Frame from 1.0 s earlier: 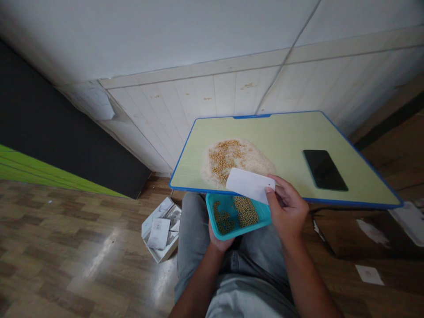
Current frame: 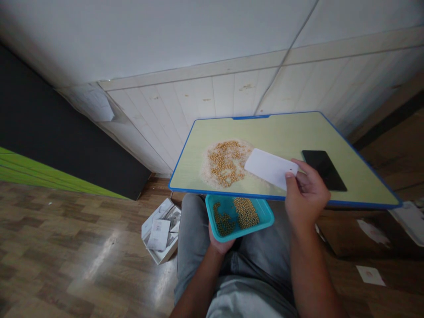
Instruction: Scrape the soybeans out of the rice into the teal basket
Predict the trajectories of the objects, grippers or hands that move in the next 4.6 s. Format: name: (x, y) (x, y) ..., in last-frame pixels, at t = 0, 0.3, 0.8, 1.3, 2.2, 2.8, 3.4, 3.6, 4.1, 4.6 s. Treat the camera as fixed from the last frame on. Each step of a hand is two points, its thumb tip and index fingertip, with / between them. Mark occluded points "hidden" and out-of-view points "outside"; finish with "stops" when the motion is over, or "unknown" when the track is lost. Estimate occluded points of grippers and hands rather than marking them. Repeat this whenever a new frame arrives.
white plastic scraper card: (271, 168) (263, 172) (263, 173) (259, 176) (253, 181) (257, 179) (258, 179) (258, 181) (266, 179) (258, 180)
right hand: (284, 171)/(289, 163) (277, 175)/(280, 166) (278, 176)/(280, 168) (274, 176)/(275, 168) (268, 180)/(268, 171) (272, 179)/(274, 171) (272, 179)/(274, 172) (274, 180)/(275, 172) (280, 179)/(283, 171) (273, 180)/(274, 173)

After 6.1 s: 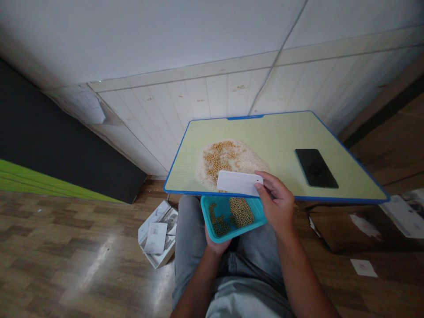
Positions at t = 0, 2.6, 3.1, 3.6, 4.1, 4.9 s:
white plastic scraper card: (240, 183) (261, 144) (265, 146) (259, 143) (257, 144) (248, 150)
right hand: (254, 183)/(252, 175) (273, 147)/(277, 138) (279, 151)/(276, 147) (269, 158)/(263, 142) (269, 156)/(261, 144) (263, 159)/(254, 149)

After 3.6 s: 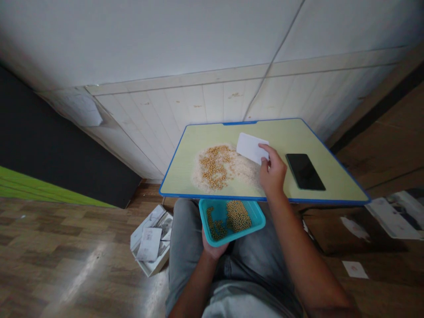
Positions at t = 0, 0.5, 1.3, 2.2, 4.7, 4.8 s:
white plastic scraper card: (252, 148) (251, 149) (242, 155) (235, 148) (218, 135) (217, 136)
left hand: (210, 214)/(223, 204) (210, 214)/(223, 206) (210, 214)/(222, 207) (210, 213)/(224, 205) (210, 217)/(217, 210) (211, 217)/(217, 209)
right hand: (262, 162)/(256, 147) (262, 160)/(254, 149) (256, 163)/(247, 154) (250, 154)/(241, 146) (223, 135)/(222, 128) (224, 136)/(222, 128)

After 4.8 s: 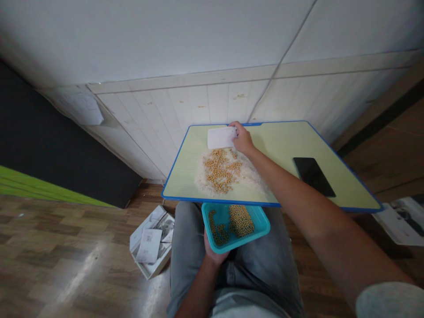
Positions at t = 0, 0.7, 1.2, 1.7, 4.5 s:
white plastic scraper card: (222, 138) (221, 147) (227, 157) (216, 141) (233, 134)
right hand: (229, 138)/(227, 130) (230, 149)/(228, 139) (238, 157)/(235, 146) (225, 141)/(225, 131) (240, 136)/(242, 131)

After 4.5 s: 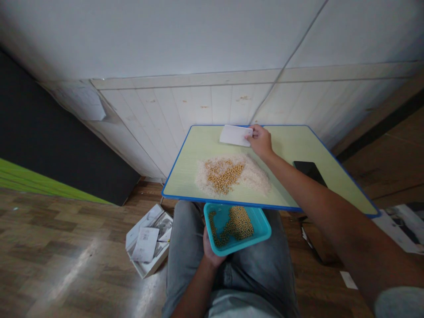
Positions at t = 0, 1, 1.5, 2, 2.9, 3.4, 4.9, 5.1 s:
white plastic scraper card: (236, 135) (209, 154) (226, 150) (242, 158) (250, 164) (232, 153) (241, 150) (244, 147)
right hand: (243, 138)/(245, 133) (214, 152)/(216, 148) (229, 149)/(235, 146) (248, 154)/(249, 155) (254, 158)/(257, 157) (238, 148)/(239, 143) (247, 148)/(248, 143) (248, 147)/(249, 142)

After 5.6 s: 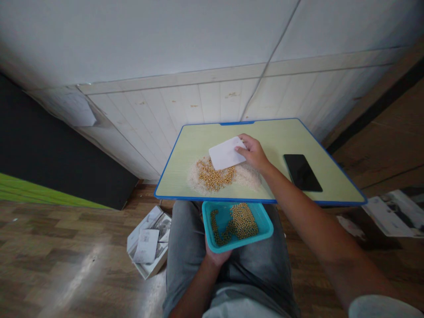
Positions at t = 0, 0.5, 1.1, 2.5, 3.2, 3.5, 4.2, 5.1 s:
white plastic scraper card: (227, 153) (229, 157) (229, 161) (231, 162) (258, 169) (255, 172) (250, 175) (247, 177)
right hand: (231, 148)/(235, 142) (232, 152)/(235, 145) (233, 154)/(235, 147) (233, 154)/(235, 148) (264, 166)/(268, 162) (260, 168)/(264, 164) (254, 172)/(259, 168) (252, 175)/(256, 170)

